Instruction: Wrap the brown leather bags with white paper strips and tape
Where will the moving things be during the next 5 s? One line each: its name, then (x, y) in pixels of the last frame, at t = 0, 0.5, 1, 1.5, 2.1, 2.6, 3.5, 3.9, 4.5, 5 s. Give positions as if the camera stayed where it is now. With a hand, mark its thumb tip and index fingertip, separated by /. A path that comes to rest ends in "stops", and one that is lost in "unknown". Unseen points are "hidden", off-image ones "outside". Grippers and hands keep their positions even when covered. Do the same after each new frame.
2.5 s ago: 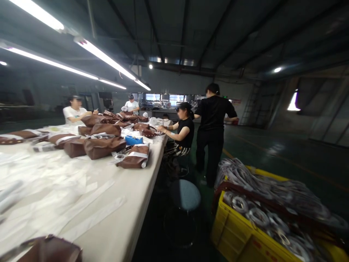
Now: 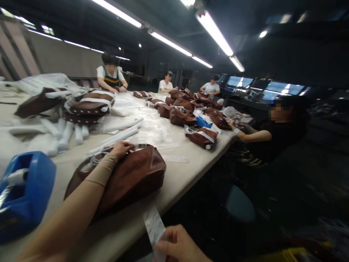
white paper strip: (155, 229) (156, 214) (142, 179) (144, 184) (144, 175) (147, 169) (139, 169) (146, 165) (145, 166) (147, 170)
left hand: (137, 144)/(133, 147) (144, 145)/(141, 149) (145, 149)/(147, 150) (147, 151)/(145, 155) (143, 137)/(145, 137) (150, 177)/(155, 170) (140, 171)/(141, 165) (150, 175)/(158, 171) (146, 168)/(151, 164) (147, 164)/(151, 160)
right hand: (156, 244)/(154, 248) (163, 223)/(167, 225) (143, 175)/(140, 176) (147, 182)/(144, 181) (146, 184)/(144, 183) (146, 181)/(144, 179) (144, 165)/(147, 158) (145, 164)/(146, 158) (145, 162)/(141, 156) (143, 158)/(141, 154)

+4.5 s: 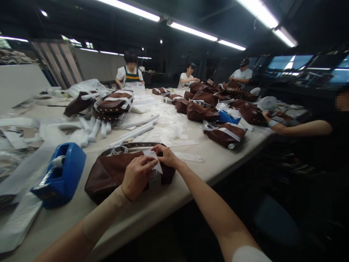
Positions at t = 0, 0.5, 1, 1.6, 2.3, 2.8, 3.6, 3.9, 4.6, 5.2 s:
left hand: (153, 165)/(159, 162) (154, 161)/(159, 157) (154, 158)/(159, 155) (156, 162)/(157, 161) (154, 141)/(154, 141) (157, 170)/(160, 169) (150, 185)/(159, 174) (150, 189)/(160, 175) stops
right hand: (155, 158)/(152, 152) (154, 155)/(152, 150) (155, 148)/(151, 144) (153, 151)/(151, 147) (150, 153)/(153, 149) (152, 152)/(151, 149) (154, 142)/(155, 142) (155, 145)/(155, 145) (148, 147)/(152, 153) (151, 152)/(157, 150)

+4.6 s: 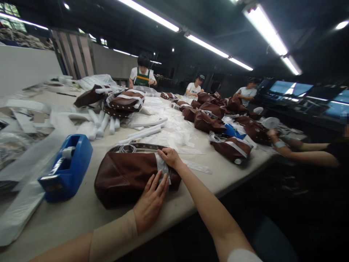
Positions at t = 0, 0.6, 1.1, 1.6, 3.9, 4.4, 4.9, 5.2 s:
piece of clear tape: hidden hidden hidden hidden hidden (44, 207) (168, 191) (168, 183)
right hand: (158, 150)/(161, 157) (161, 156)/(167, 155) (157, 159)/(163, 155) unknown

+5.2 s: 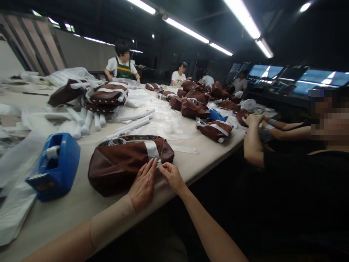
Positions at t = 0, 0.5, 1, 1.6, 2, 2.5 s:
left hand: (148, 180)/(157, 162) (156, 174)/(160, 160) (159, 175)/(161, 162) (149, 180)/(160, 165) stops
right hand: (158, 166)/(160, 170) (159, 165)/(163, 170) (157, 166)/(166, 169) (161, 167)/(160, 174) (167, 174)/(163, 182) (159, 174)/(164, 175)

